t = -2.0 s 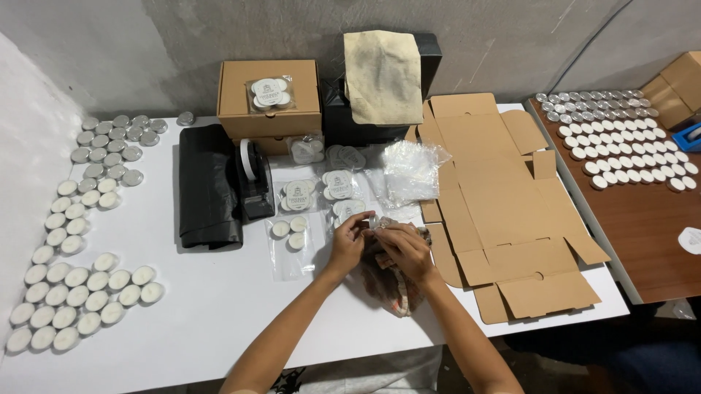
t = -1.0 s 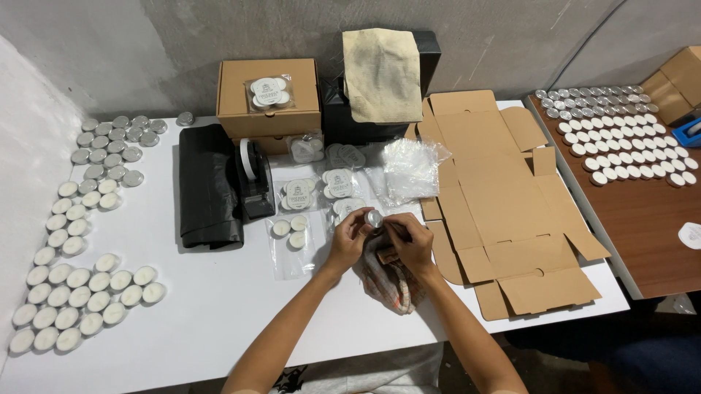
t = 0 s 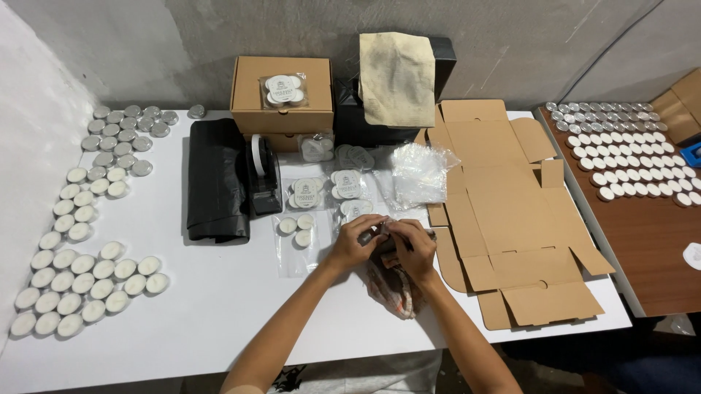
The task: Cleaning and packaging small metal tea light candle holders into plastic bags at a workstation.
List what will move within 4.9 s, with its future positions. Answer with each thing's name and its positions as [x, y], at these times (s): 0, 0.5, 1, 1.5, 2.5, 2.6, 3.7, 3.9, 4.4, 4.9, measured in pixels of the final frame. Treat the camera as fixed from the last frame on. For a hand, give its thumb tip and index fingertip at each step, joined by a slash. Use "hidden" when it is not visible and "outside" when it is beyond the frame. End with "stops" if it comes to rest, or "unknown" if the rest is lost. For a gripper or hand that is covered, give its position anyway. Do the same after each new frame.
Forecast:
white tea light in metal cup: [383, 227] [379, 225] [356, 223] [341, 226] [336, 223] [336, 221] [345, 226] [337, 223] [338, 222] [333, 217]
brown patterned cleaning cloth: [394, 281] [391, 282] [379, 280] [363, 283] stops
left hand: [385, 235]/[387, 218] [383, 232]/[382, 214] [357, 230]/[358, 210] [341, 234]/[344, 216] [334, 225]/[338, 211] [337, 224]/[337, 211] [343, 232]/[345, 215] [338, 228]/[340, 211] [337, 229]/[342, 211] [334, 221]/[333, 206]
right hand: [392, 225]/[388, 227] [387, 228]/[390, 223] [366, 224]/[365, 220] [349, 224]/[341, 223] [343, 227]/[335, 229] [341, 230]/[336, 232] [354, 219]/[352, 217] [344, 226]/[338, 220] [345, 226]/[335, 229] [339, 236]/[335, 231]

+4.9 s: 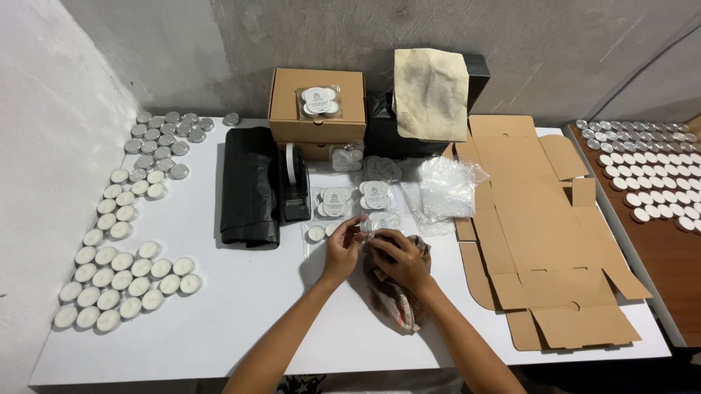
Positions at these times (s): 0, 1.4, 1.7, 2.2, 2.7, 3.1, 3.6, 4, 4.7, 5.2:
white tea light in metal cup: [366, 228] [370, 233] [372, 232] [374, 237] [370, 233] [369, 231] [376, 238] [379, 240] [377, 239] [371, 237]
left hand: [367, 231]/[366, 216] [369, 236]/[372, 221] [369, 234]/[372, 218] [374, 242]/[377, 223] [372, 239]/[371, 219] [369, 234]/[369, 218] [375, 242]/[377, 227] [377, 244]/[378, 228] [376, 242]/[378, 227] [368, 239]/[377, 225]
right hand: [372, 246]/[369, 242] [375, 243]/[373, 241] [383, 235]/[379, 235] [381, 237]/[378, 233] [376, 242]/[375, 236] [379, 239]/[380, 236] [388, 230]/[381, 228] [391, 230]/[382, 229] [386, 234]/[382, 233] [380, 238]/[376, 237]

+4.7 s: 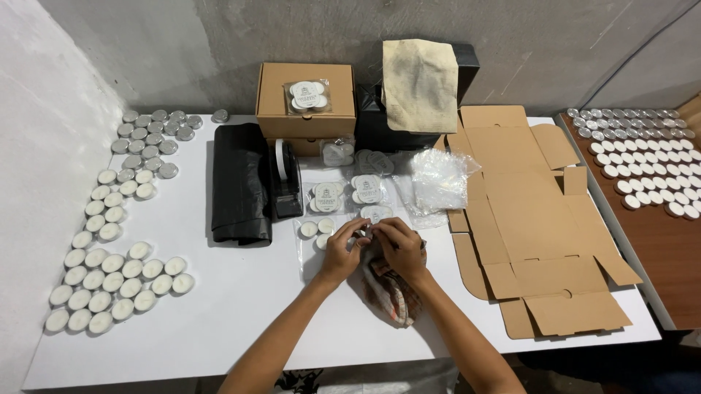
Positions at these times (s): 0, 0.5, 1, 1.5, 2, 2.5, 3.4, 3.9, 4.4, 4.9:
white tea light in metal cup: [368, 232] [363, 231] [362, 224] [366, 230] [360, 224] [357, 225] [348, 240] [340, 268] [323, 296] [320, 287]
brown patterned cleaning cloth: [392, 287] [392, 286] [391, 287] [391, 287] [391, 287] [399, 285] [435, 255] stops
left hand: [367, 235]/[369, 220] [360, 232]/[368, 219] [360, 228]/[362, 215] [367, 234]/[369, 222] [362, 229]/[363, 217] [365, 233]/[345, 205] [353, 255]/[337, 209] [320, 290]/[312, 254] [311, 277]/[307, 273] [309, 271]/[309, 269]
right hand: [377, 227]/[373, 226] [372, 231]/[367, 230] [367, 237]/[365, 237] [378, 226]/[374, 222] [368, 239]/[361, 240] [378, 276]/[383, 250] [350, 259]/[345, 228] [341, 277]/[338, 258] [323, 303]/[321, 289] [324, 293]/[317, 282]

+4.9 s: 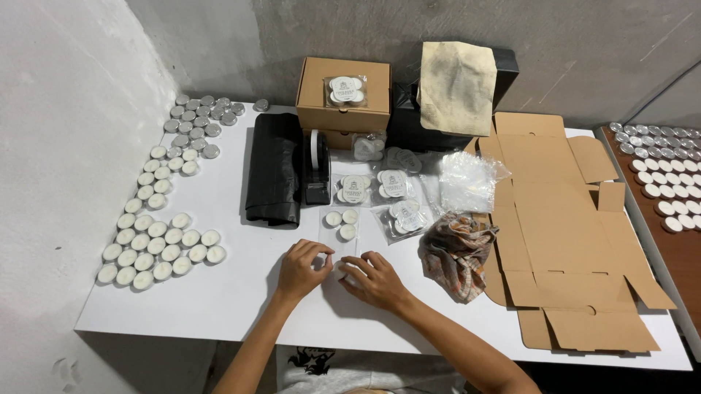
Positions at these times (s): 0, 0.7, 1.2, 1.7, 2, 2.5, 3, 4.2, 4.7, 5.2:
white tea light in metal cup: [341, 270] [342, 243] [330, 233] stops
round white printed label: hidden hidden hidden hidden hidden [415, 163] [362, 274] [347, 261] [346, 273] [343, 264]
left hand: [331, 255]/[331, 253] [336, 257]/[336, 256] [333, 254]/[334, 246] [331, 258]/[331, 250] [333, 258]/[331, 251] [329, 252]/[328, 244] [350, 267]/[351, 261] [329, 258]/[327, 252] stops
right hand: [343, 278]/[338, 266] [345, 272]/[349, 257] [351, 266]/[357, 260] [423, 185]/[416, 177] [414, 172]/[413, 166] [426, 163]/[425, 161] [364, 256]/[366, 261] [348, 275]/[352, 279] [347, 283]/[353, 291] [345, 278]/[350, 284]

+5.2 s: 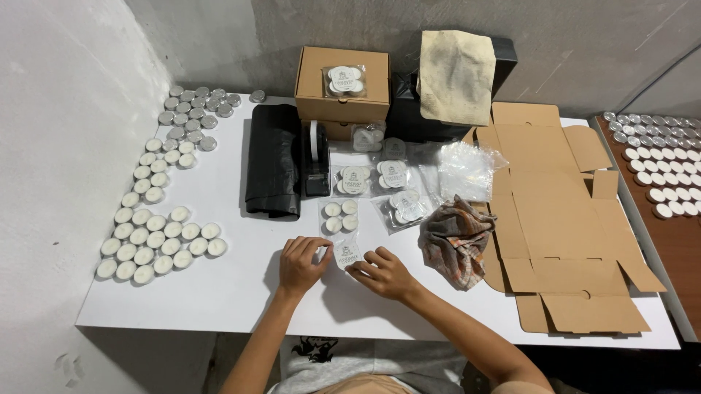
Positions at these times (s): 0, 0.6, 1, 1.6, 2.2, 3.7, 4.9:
round white printed label: [347, 254] [348, 260] [344, 261] [347, 247] [343, 224] [342, 210] [339, 214]
left hand: [331, 245]/[329, 245] [331, 245]/[328, 244] [330, 244]/[328, 243] [330, 242]/[328, 242] [337, 251]/[333, 243] [339, 253]/[328, 221] [306, 189]/[298, 166]
right hand: [350, 267]/[354, 273] [348, 275]/[355, 280] [347, 278]/[353, 282] [347, 261]/[351, 265] [345, 242]/[353, 248] [348, 235]/[349, 229] [318, 171]/[322, 173]

